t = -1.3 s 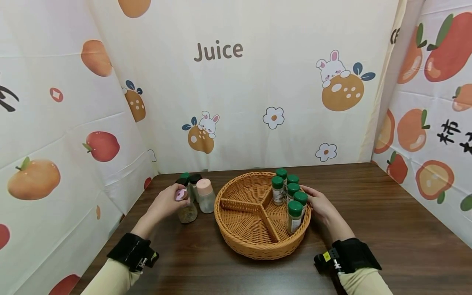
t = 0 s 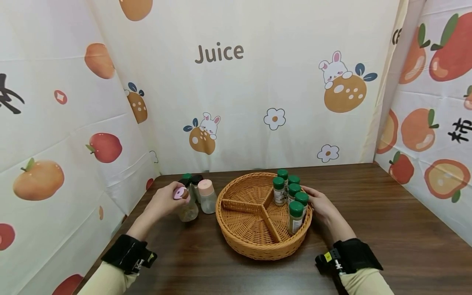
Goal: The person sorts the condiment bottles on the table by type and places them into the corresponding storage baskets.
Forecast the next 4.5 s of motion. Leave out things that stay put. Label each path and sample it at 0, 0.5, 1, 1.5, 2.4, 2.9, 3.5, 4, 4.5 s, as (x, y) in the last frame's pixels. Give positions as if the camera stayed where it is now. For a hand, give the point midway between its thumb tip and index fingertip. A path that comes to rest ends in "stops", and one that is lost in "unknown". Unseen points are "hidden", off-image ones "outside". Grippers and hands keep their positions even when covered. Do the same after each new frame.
pink-lidded glass spice bottle: (187, 206) (192, 206) (213, 195) (236, 181) (258, 186) stops
left hand: (184, 196) (193, 195) (214, 186) (240, 173) (262, 177) (258, 177) (232, 174) (208, 176) (206, 179)

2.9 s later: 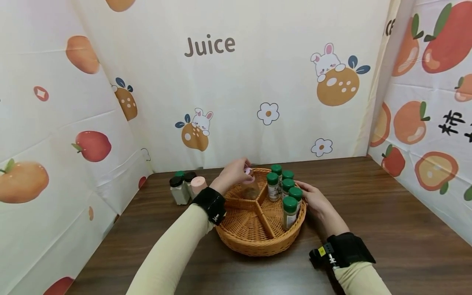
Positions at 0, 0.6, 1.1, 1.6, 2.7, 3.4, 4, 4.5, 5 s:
peach-lidded frosted bottle: (199, 188) (199, 188) (199, 188) (199, 188) (199, 195) (202, 180) (218, 175) (226, 179) (232, 181)
left hand: (252, 173) (225, 171) (201, 173) (199, 176) (199, 182) (201, 168) (214, 163) (224, 166) (231, 169)

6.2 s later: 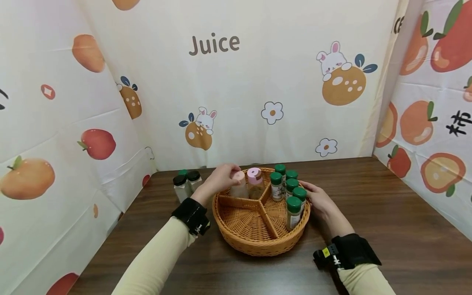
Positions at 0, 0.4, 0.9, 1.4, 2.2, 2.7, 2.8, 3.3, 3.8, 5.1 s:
black-lidded square spice jar: (182, 188) (182, 188) (182, 188) (182, 188) (180, 191) (181, 190) (181, 190) (181, 192) (175, 195) (210, 192)
left hand: (241, 178) (236, 177) (213, 170) (186, 171) (179, 180) (179, 180) (179, 180) (177, 181) (173, 185) (208, 180)

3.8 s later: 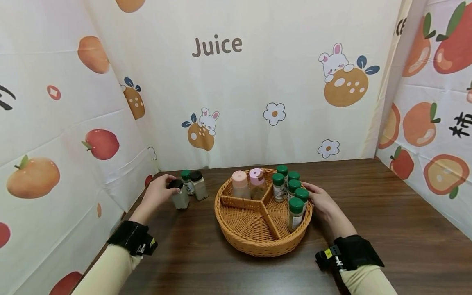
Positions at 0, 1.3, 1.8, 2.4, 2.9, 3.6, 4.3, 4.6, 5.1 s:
black-lidded square spice jar: (178, 194) (213, 191) (231, 193) (249, 201) (253, 206) stops
left hand: (176, 185) (211, 180) (230, 183) (250, 191) (254, 196) (256, 198) (234, 187) (215, 178) (185, 165)

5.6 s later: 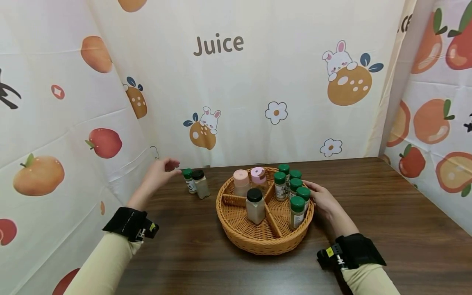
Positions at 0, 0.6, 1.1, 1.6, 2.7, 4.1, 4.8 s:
green-lidded labeled spice bottle: (190, 181) (190, 181) (190, 181) (190, 181) (178, 174) (232, 163) (271, 180)
left hand: (178, 167) (175, 171) (175, 175) (181, 176) (176, 166) (232, 152) (281, 172)

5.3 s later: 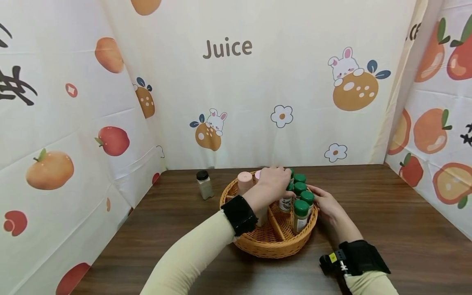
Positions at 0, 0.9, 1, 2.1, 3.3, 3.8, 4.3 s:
black-lidded square spice jar: (205, 184) (205, 184) (205, 184) (194, 186) (193, 206) (225, 227) (243, 229)
left hand: (292, 188) (258, 171) (248, 168) (204, 177) (232, 188) (257, 210) (267, 215)

